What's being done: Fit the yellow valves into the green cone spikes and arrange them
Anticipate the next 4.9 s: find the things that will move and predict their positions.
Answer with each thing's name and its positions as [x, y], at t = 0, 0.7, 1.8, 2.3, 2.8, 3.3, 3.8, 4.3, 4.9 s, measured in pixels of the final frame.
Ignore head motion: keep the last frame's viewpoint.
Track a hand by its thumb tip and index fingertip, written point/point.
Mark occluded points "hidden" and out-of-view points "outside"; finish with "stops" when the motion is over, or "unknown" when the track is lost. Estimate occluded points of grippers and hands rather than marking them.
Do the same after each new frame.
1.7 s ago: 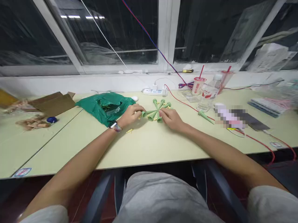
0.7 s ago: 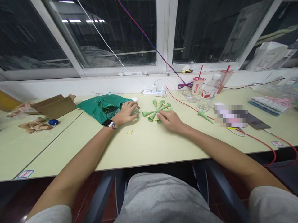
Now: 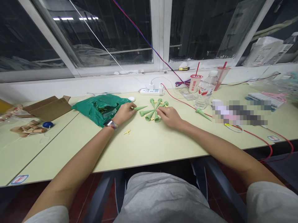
green cone spike: [139, 108] [145, 108] [142, 108] [142, 108] [142, 108] [142, 108] [142, 108] [142, 108] hidden
green cone spike: [203, 114] [203, 114] hidden hidden [198, 110] [179, 105] [158, 109] [153, 113] [153, 115]
small yellow valve: [128, 132] [128, 132] [128, 132] [137, 133] [157, 121] [161, 116] [159, 111] [156, 111] [157, 112]
left hand: [136, 110]/[137, 108] [141, 109]/[141, 106] [130, 129]/[129, 127] [136, 135]/[139, 133] [156, 122]/[159, 121] [162, 115]/[161, 117] [158, 111]/[158, 112] [158, 113]/[157, 113] [156, 114]/[149, 111]
right hand: [157, 110]/[161, 117] [161, 105]/[163, 113] [178, 105]/[179, 109] [193, 104]/[191, 106] [199, 112]/[199, 109] [177, 109]/[179, 101] [155, 114]/[155, 107] [156, 111]/[158, 112] [158, 111]/[159, 111]

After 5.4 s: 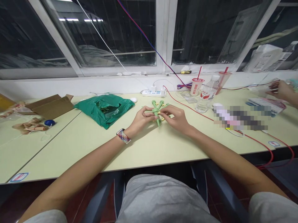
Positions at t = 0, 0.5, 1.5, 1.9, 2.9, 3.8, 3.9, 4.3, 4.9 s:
green cone spike: [157, 116] [157, 117] [158, 118] [156, 115] [153, 114] [156, 119] [156, 119] [158, 121] [158, 122]
small yellow valve: [159, 113] [159, 114] [160, 116] [160, 114] [163, 113] [162, 117] stops
left hand: [158, 117]/[154, 111] [157, 115]/[153, 111] [161, 118]/[153, 113] [158, 117]/[154, 108] [157, 116]/[153, 110] [159, 118]/[157, 113] [160, 118]/[157, 113] [162, 121]/[159, 115] [162, 121]/[161, 115]
right hand: [162, 114]/[160, 114] [161, 114]/[161, 115] [159, 115]/[162, 116] [161, 113]/[163, 113] [163, 115]/[166, 113] [163, 113]/[166, 122] [162, 115]/[164, 120] [163, 119]/[167, 122] [162, 122]/[167, 123]

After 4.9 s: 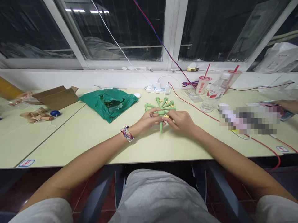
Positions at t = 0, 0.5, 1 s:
right hand: [165, 119]/[170, 121] [166, 115]/[170, 123] [165, 113]/[166, 122]

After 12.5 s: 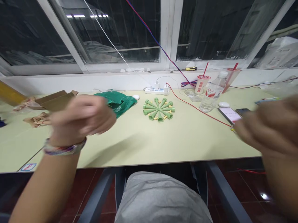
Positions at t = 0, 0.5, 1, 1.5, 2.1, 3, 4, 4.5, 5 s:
green cone spike: [149, 111] [149, 111] [149, 111] [147, 112] [144, 113] [158, 118] [158, 116] [138, 101] [151, 111]
small yellow valve: hidden hidden hidden hidden hidden [162, 120] [161, 119] [160, 124] [159, 130]
left hand: [120, 101]/[117, 111] [135, 112]/[138, 108] [140, 108]/[142, 107] [145, 113]/[145, 112] [140, 116]/[144, 113] [160, 118]/[161, 113] [161, 120]/[161, 119] [146, 104]/[144, 102] [154, 113]/[156, 110]

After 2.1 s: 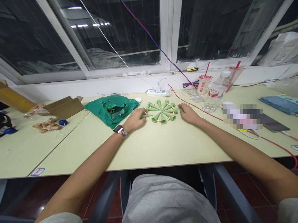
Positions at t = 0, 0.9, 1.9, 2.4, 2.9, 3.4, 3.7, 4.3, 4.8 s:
green cone spike: [147, 115] [161, 120] [161, 118] [142, 104] [154, 113] [156, 115] [155, 116] [153, 118] [152, 118]
small yellow valve: hidden [166, 122] [165, 121] [164, 126] [163, 132] stops
green cone spike: [156, 117] [156, 117] [156, 117] [156, 117] [160, 118] [165, 118] [167, 119] [186, 104] [186, 104]
left hand: [144, 118]/[147, 115] [163, 120]/[164, 115] [165, 122]/[165, 121] [149, 106]/[147, 105] [157, 115]/[160, 112] [160, 121]/[167, 115] [162, 123]/[169, 113] [157, 120]/[159, 115] [157, 121]/[157, 116]
right hand: [181, 111]/[177, 107] [167, 123]/[165, 120] [165, 121]/[166, 122] [166, 125]/[164, 127] [163, 131]/[161, 132] [169, 126]/[166, 121] [169, 122]/[167, 122] [187, 109]/[186, 109] [187, 107]/[184, 104]

